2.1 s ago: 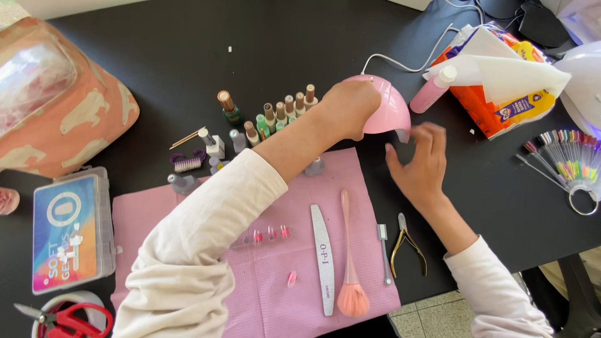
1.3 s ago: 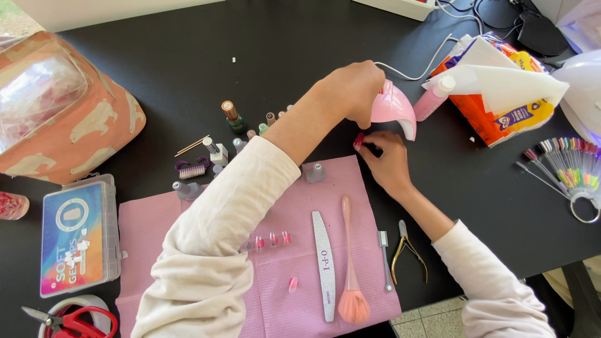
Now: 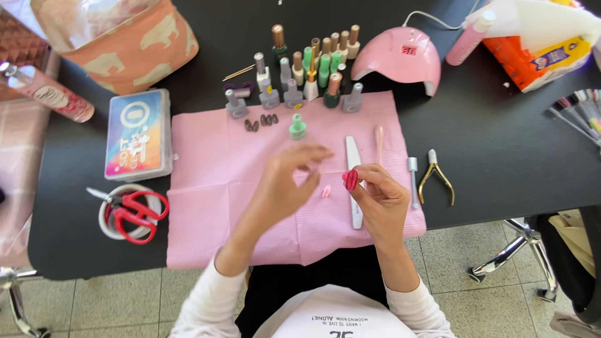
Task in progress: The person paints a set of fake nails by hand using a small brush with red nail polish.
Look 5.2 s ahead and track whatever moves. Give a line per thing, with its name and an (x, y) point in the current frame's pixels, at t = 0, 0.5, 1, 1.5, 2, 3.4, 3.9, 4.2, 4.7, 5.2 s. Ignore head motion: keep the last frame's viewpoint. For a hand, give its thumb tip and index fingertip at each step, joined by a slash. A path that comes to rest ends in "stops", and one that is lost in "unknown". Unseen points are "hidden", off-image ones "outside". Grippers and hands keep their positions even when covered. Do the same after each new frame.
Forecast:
red fake nail on a small stand: (351, 179) (314, 200) (303, 193) stops
mint green nail polish bottle: (298, 131) (298, 131) (298, 131) (298, 131) (298, 131) (288, 151) (285, 153) (287, 135) stops
mint green polish cap with brush: (297, 120) (297, 120) (297, 120) (297, 120) (297, 120) (302, 129) (292, 141) (291, 125) (286, 128) (290, 115)
left hand: (324, 173)/(335, 153) (313, 206)/(311, 196) (304, 197)/(301, 193) (300, 201)/(300, 194) (277, 170)/(278, 147) (295, 155)/(293, 142) (292, 157)/(290, 139) (293, 140)/(290, 124) (287, 142)/(286, 129) (289, 143)/(288, 127)
right hand: (343, 183)/(349, 174) (312, 203)/(317, 196) (311, 200)/(312, 190) (350, 157)/(345, 151) (311, 111)/(304, 96) (285, 121)/(316, 139) (291, 146)/(283, 141) (291, 129)/(292, 121) (288, 135)/(277, 125) (285, 126)/(284, 113)

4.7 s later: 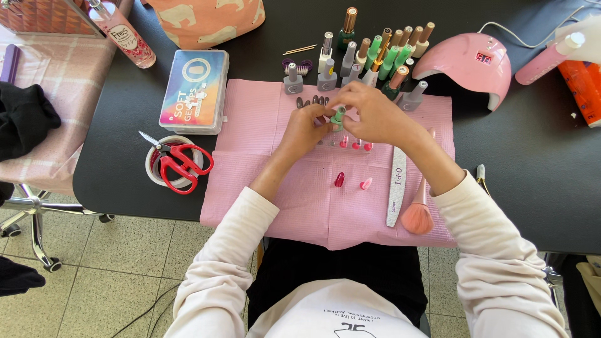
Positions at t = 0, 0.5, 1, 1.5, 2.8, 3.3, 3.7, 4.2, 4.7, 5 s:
red fake nail on a small stand: (339, 179) (339, 179) (339, 179) (339, 179) (331, 173) (334, 173) (341, 192) (344, 198) stops
mint green polish cap with brush: (340, 113) (347, 101) (350, 98) (352, 102) (350, 103) (395, 134) (389, 197) (377, 198) (386, 193) (385, 198)
left hand: (334, 128)/(336, 115) (336, 129)/(339, 113) (332, 133)/(336, 111) (323, 189)/(323, 163) (328, 184)/(329, 175) (327, 175)/(332, 165) (333, 185)/(334, 182) (334, 189)/(339, 186) stops
right hand: (341, 119)/(332, 108) (340, 110)/(342, 97) (344, 106)/(347, 96) (346, 111)/(347, 100) (345, 109)/(346, 99) (384, 130)/(395, 127) (387, 190)/(393, 187) (376, 192)/(384, 189) (383, 186)/(391, 185) (382, 190)/(390, 188)

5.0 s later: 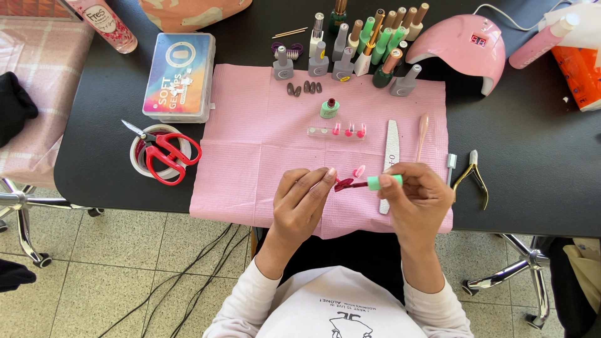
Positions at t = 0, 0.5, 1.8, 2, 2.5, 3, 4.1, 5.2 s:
right hand: (381, 174)/(388, 172) (391, 170)/(397, 170) (379, 176)/(386, 174) (383, 172)/(390, 170) (382, 169)/(389, 169) (380, 180)/(387, 178) (373, 187)/(385, 180) (389, 177)/(396, 173)

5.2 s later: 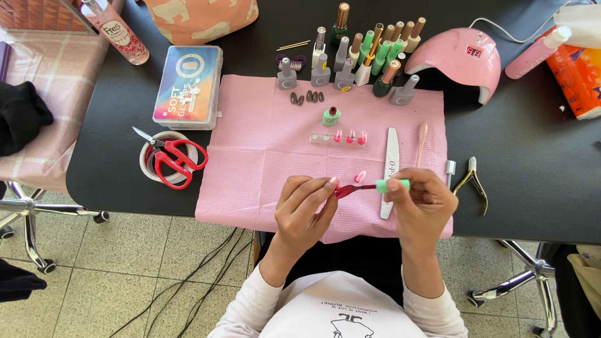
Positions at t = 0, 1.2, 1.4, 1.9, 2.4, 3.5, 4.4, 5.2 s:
mint green polish cap with brush: (392, 186) (372, 192) (383, 189) (384, 187) (386, 188) (393, 191) (390, 190) (395, 188)
right hand: (388, 181)/(395, 177) (372, 196)/(379, 185) (383, 194)/(390, 184) (384, 193)/(392, 183) (387, 191)/(393, 183) (390, 196)/(399, 187) (387, 196)/(396, 188) (400, 174)/(395, 190)

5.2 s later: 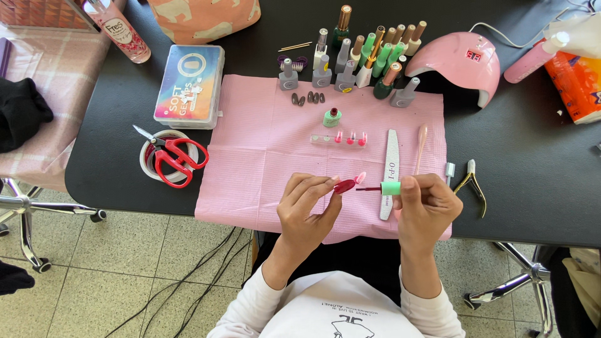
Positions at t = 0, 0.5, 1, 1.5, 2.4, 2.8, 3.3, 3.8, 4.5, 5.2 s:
mint green polish cap with brush: (395, 188) (398, 187) (393, 188) (395, 185) (395, 177) (384, 179) (386, 186) (389, 188) (401, 191) (380, 199)
right hand: (400, 174)/(395, 190) (404, 172)/(399, 190) (401, 169)/(398, 191) (400, 166)/(398, 191) (401, 160)/(403, 186) (390, 160)/(393, 186) (389, 166)/(394, 192) (392, 169)/(394, 195) (407, 174)/(406, 197) (383, 190)/(391, 203)

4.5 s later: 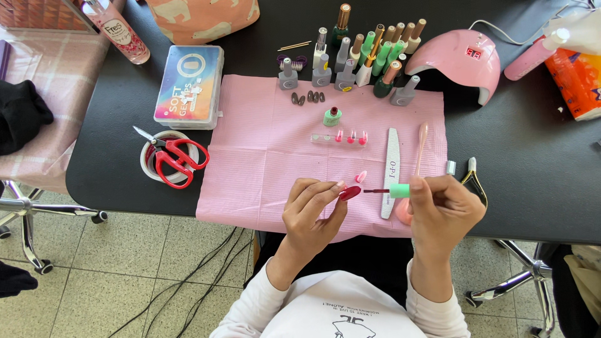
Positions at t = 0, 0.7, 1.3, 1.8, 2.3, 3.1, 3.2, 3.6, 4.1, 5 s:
mint green polish cap with brush: (403, 191) (382, 198) (396, 198) (405, 191) (410, 189) (392, 190) (404, 183) (392, 189) (399, 187) (395, 183)
right hand: (409, 173)/(407, 196) (385, 190)/(393, 202) (399, 189)/(402, 204) (412, 182)/(413, 198) (416, 176)/(412, 192) (396, 176)/(404, 194) (409, 170)/(413, 190) (394, 174)/(403, 194) (401, 173)/(408, 194) (394, 165)/(401, 190)

